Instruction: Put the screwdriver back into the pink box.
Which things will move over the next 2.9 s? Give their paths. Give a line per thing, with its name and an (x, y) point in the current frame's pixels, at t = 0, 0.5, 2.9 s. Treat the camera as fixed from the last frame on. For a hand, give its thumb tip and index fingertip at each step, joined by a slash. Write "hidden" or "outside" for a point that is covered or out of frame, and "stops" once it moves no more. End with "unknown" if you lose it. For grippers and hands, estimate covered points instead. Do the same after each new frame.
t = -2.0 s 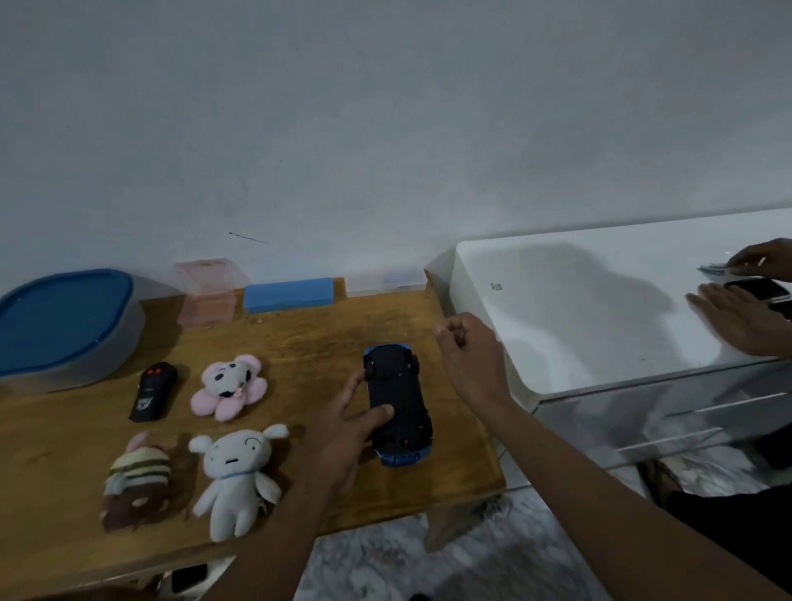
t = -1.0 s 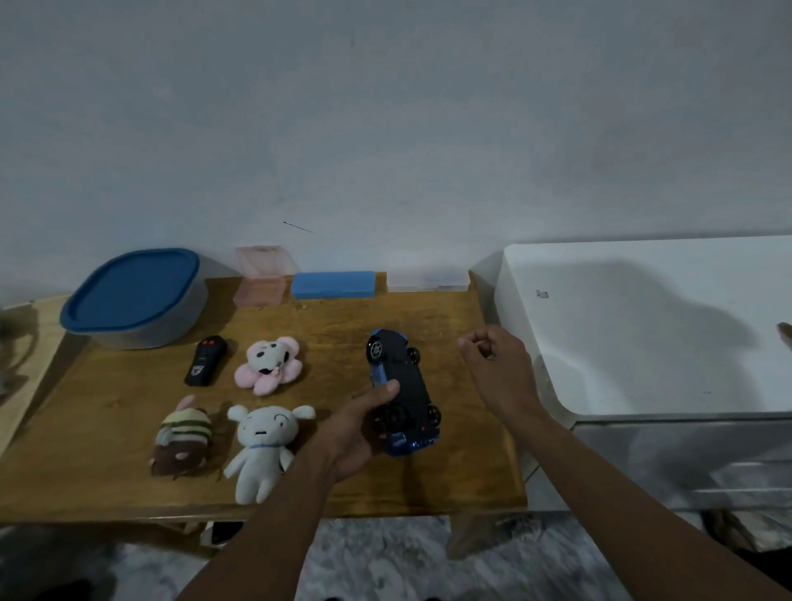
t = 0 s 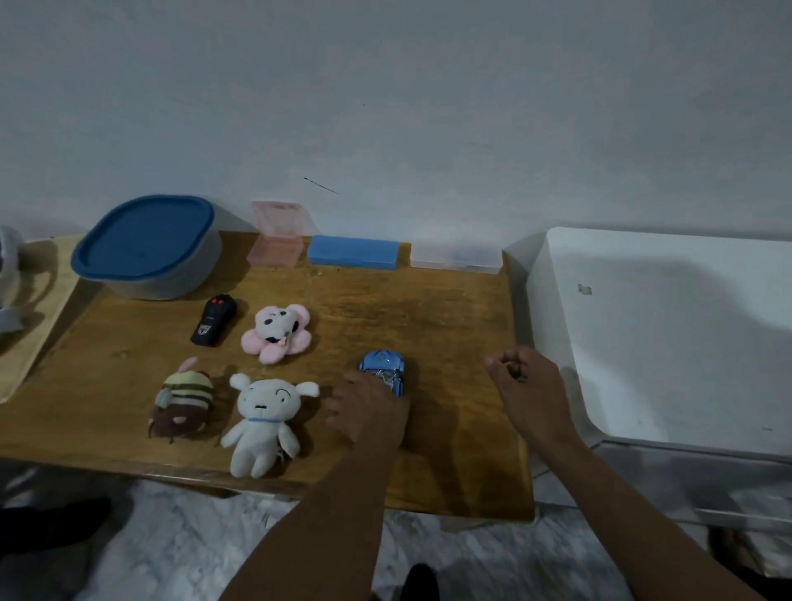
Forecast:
blue toy car: (385, 382) (382, 402) hidden
small black screwdriver: (514, 368) (492, 345) (265, 243)
left hand: (413, 398)/(351, 381) (400, 380)/(364, 343) (255, 253)/(256, 236)
right hand: (488, 356)/(488, 363) (472, 335)/(464, 336) (296, 223)/(305, 216)

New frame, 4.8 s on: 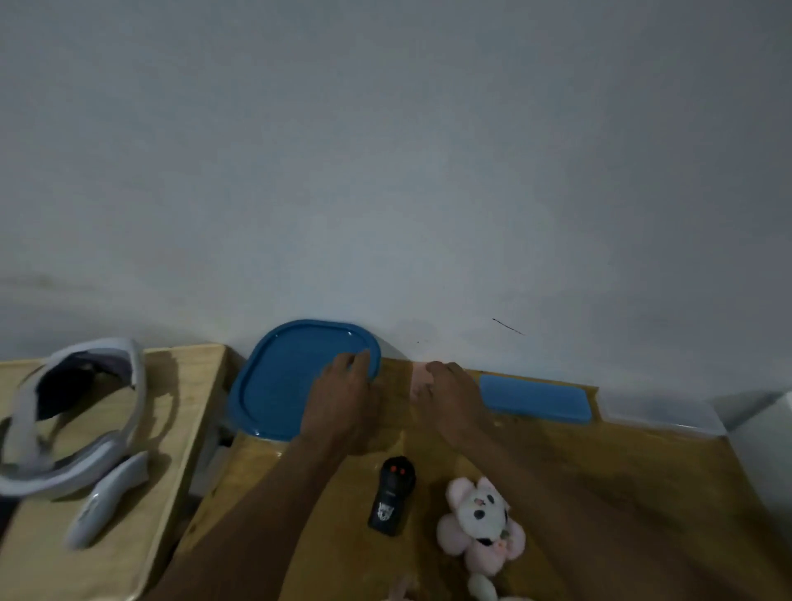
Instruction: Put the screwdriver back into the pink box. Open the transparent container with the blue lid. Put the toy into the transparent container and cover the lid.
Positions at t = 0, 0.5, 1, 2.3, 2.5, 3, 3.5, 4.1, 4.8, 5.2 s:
small pink plastic box: (420, 378) (436, 383) stops
blue container lid: (297, 375) (298, 380) (300, 382) (276, 377) (254, 430) outside outside (229, 586) stops
black remote control: (392, 494) (392, 494) (392, 494) (392, 494) (392, 494) (392, 494) (392, 494) (392, 494) (394, 475) (398, 455)
pink and white plush toy: (480, 524) (480, 524) (480, 524) (480, 524) (480, 524) (480, 524) (480, 524) (480, 524) (462, 511) (462, 496)
left hand: (374, 377)/(366, 351) (266, 363)/(257, 345) (255, 361)/(249, 359) (238, 375)/(224, 335) (208, 429)/(197, 375) outside/(152, 564) outside/(165, 546) (221, 549)/(235, 493) (400, 505)/(406, 457) (406, 488)/(409, 437)
right hand: (423, 378)/(425, 372) (351, 366)/(359, 377) (358, 378)/(359, 385) (339, 379)/(358, 372) (323, 436)/(342, 404) outside/(330, 577) outside (329, 561)/(335, 551) (451, 540)/(455, 483) (455, 514)/(461, 463)

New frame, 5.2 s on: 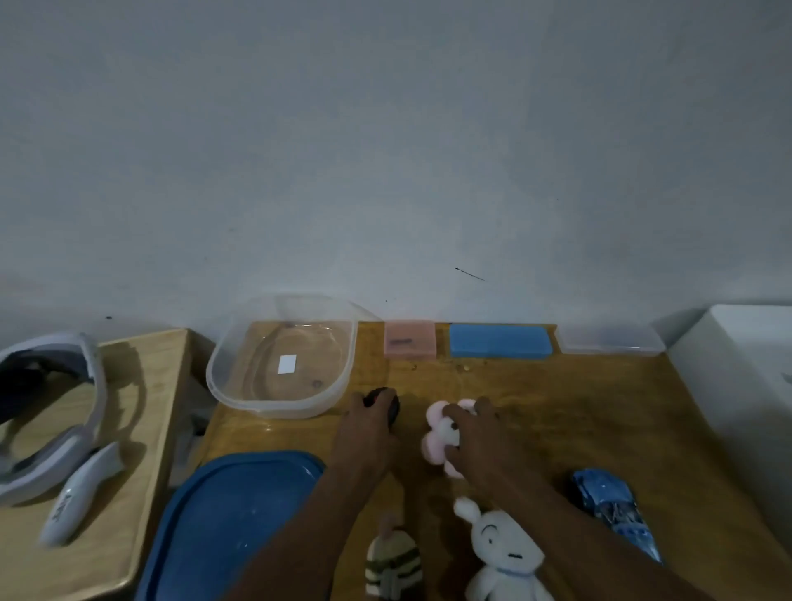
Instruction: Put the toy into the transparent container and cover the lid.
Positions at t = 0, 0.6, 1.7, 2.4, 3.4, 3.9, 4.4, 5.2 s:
black remote control: (382, 405) (240, 328) (285, 328) (285, 335) (277, 340) stops
pink and white plush toy: (445, 435) (309, 355) (312, 338) (303, 347) (317, 340) stops
striped brown bee plush toy: (394, 565) (394, 565) (394, 565) (394, 565) (394, 565) (398, 553) (400, 555) (295, 423)
white dog plush toy: (506, 558) (506, 558) (506, 558) (506, 558) (506, 558) (497, 568) (493, 563) (383, 441)
left hand: (393, 432)/(391, 387) (236, 362)/(241, 318) (285, 331)/(287, 316) (271, 329)/(274, 305) (419, 508)/(411, 458) (428, 592)/(416, 528) outside/(415, 533) (305, 444)/(302, 392)
right hand: (440, 448)/(441, 404) (305, 363)/(309, 329) (305, 342)/(308, 314) (302, 339)/(307, 310) (463, 500)/(473, 460) (485, 578)/(505, 511) (477, 569)/(501, 500) (372, 429)/(384, 387)

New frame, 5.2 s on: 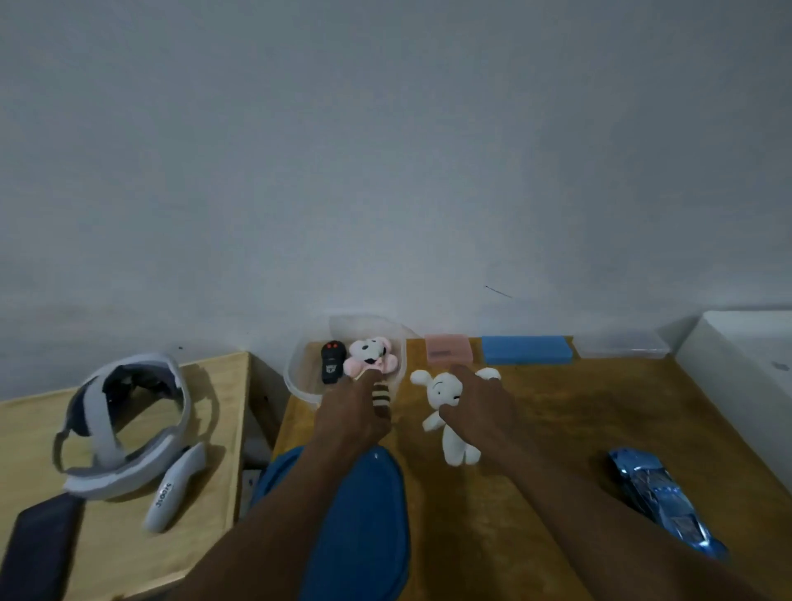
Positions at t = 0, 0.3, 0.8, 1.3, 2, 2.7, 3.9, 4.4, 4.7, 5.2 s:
blue container lid: (349, 530) (349, 530) (349, 530) (349, 530) (349, 530) (349, 530) (331, 528) (337, 459) (342, 401) (351, 360)
striped brown bee plush toy: (377, 399) (320, 348) (321, 335) (325, 360) (330, 368) (308, 372) (308, 372) (308, 372) hidden hidden
white dog plush toy: (449, 413) (382, 363) (352, 342) (354, 371) (356, 370) (350, 369) (350, 369) (350, 369) hidden hidden
left hand: (390, 411)/(384, 372) (337, 364)/(330, 328) (334, 351)/(327, 317) (328, 369)/(329, 347) (333, 383)/(332, 352) (309, 373)/(311, 350) (242, 566)/(252, 494) (254, 494)/(248, 428) (271, 420)/(268, 368) (288, 363)/(295, 354)
right hand: (442, 400)/(446, 369) (381, 353)/(391, 324) (350, 335)/(364, 309) (354, 369)/(364, 345) (355, 368)/(364, 346) (358, 367)/(370, 348) (394, 550)/(394, 538) (407, 480)/(398, 469) (405, 413)/(400, 411) (401, 363)/(394, 363)

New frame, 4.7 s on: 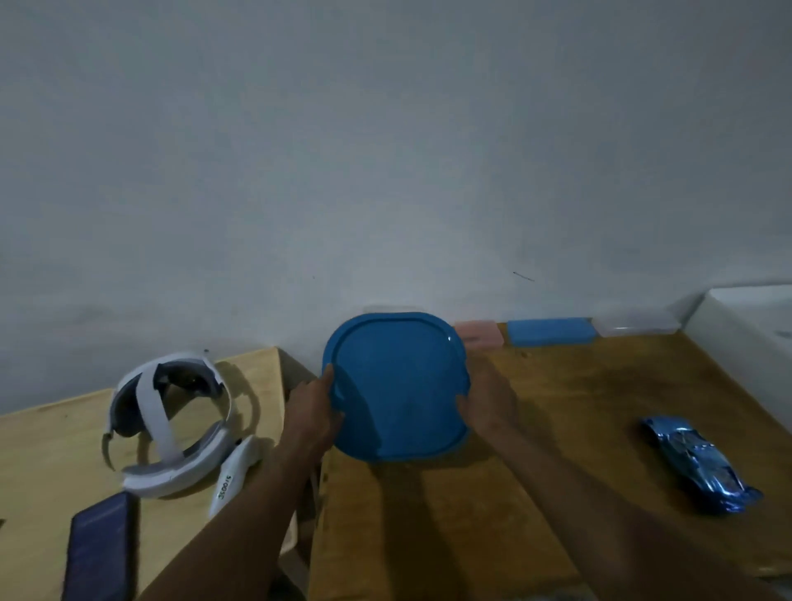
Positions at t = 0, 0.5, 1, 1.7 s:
blue container lid: (396, 385) (395, 357) stops
left hand: (337, 405)/(328, 356) (335, 352)/(339, 343) stops
right hand: (466, 390)/(460, 389) (446, 346)/(443, 346) (438, 344)/(443, 346) (441, 339)/(440, 345)

